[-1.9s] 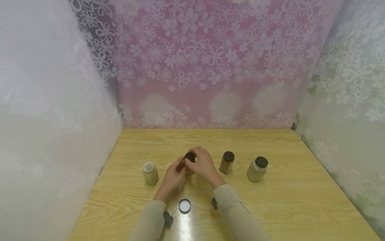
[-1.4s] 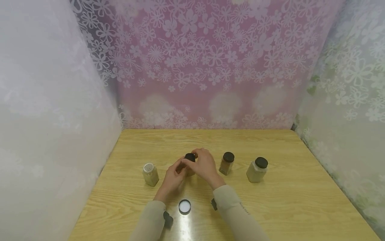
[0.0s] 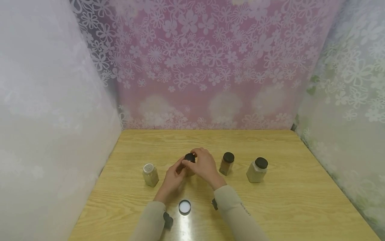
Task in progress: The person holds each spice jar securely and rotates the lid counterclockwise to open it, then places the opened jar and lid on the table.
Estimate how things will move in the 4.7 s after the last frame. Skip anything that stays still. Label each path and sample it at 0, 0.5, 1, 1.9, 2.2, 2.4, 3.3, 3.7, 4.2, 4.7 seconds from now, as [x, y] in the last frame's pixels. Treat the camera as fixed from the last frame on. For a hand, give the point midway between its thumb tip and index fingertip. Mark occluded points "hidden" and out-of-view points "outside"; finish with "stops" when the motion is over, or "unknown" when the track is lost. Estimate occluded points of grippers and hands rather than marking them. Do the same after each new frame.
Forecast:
black lid of red spice jar: [189, 158] [189, 158] [190, 158] [190, 158] [190, 158] [190, 158] [196, 165] [203, 184] [205, 200] [206, 202]
right hand: [191, 157] [190, 156] [191, 156] [191, 158] [190, 156] [190, 156] [198, 167] [205, 184] [209, 200] [211, 202]

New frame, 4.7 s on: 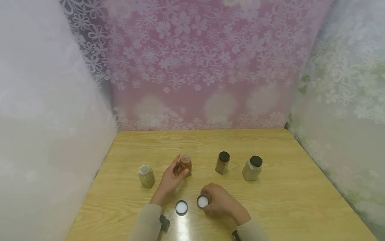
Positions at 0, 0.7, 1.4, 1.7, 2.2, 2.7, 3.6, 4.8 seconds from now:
left hand: [188, 161] [224, 156] [228, 159] stops
right hand: [207, 201] [228, 152] stops

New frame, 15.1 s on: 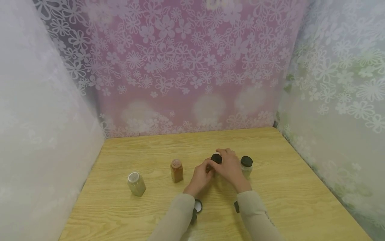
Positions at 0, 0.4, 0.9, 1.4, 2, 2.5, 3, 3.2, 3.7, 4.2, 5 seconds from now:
black lid of brown spice jar: [217, 159] [217, 158] [216, 159] [216, 159] [219, 160] [221, 170] [222, 183] [221, 189] [222, 194] stops
left hand: [218, 163] [218, 163] [217, 164] [218, 163] [217, 163] [219, 163] [220, 163] [219, 163] [219, 163] [219, 163] [220, 154]
right hand: [216, 156] [216, 157] [217, 156] [217, 158] [220, 160] [222, 169] [223, 183] [222, 188] [224, 194] [224, 197] [236, 170]

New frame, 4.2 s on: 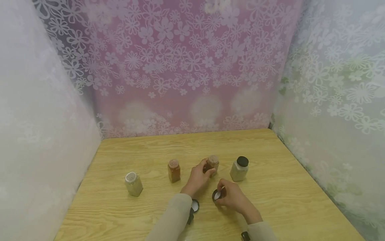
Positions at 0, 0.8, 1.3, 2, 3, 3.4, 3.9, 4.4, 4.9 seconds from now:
left hand: [216, 163] [217, 154] [243, 161] stops
right hand: [220, 197] [233, 170] [248, 153] [243, 157] [245, 155] [245, 157] [246, 158] stops

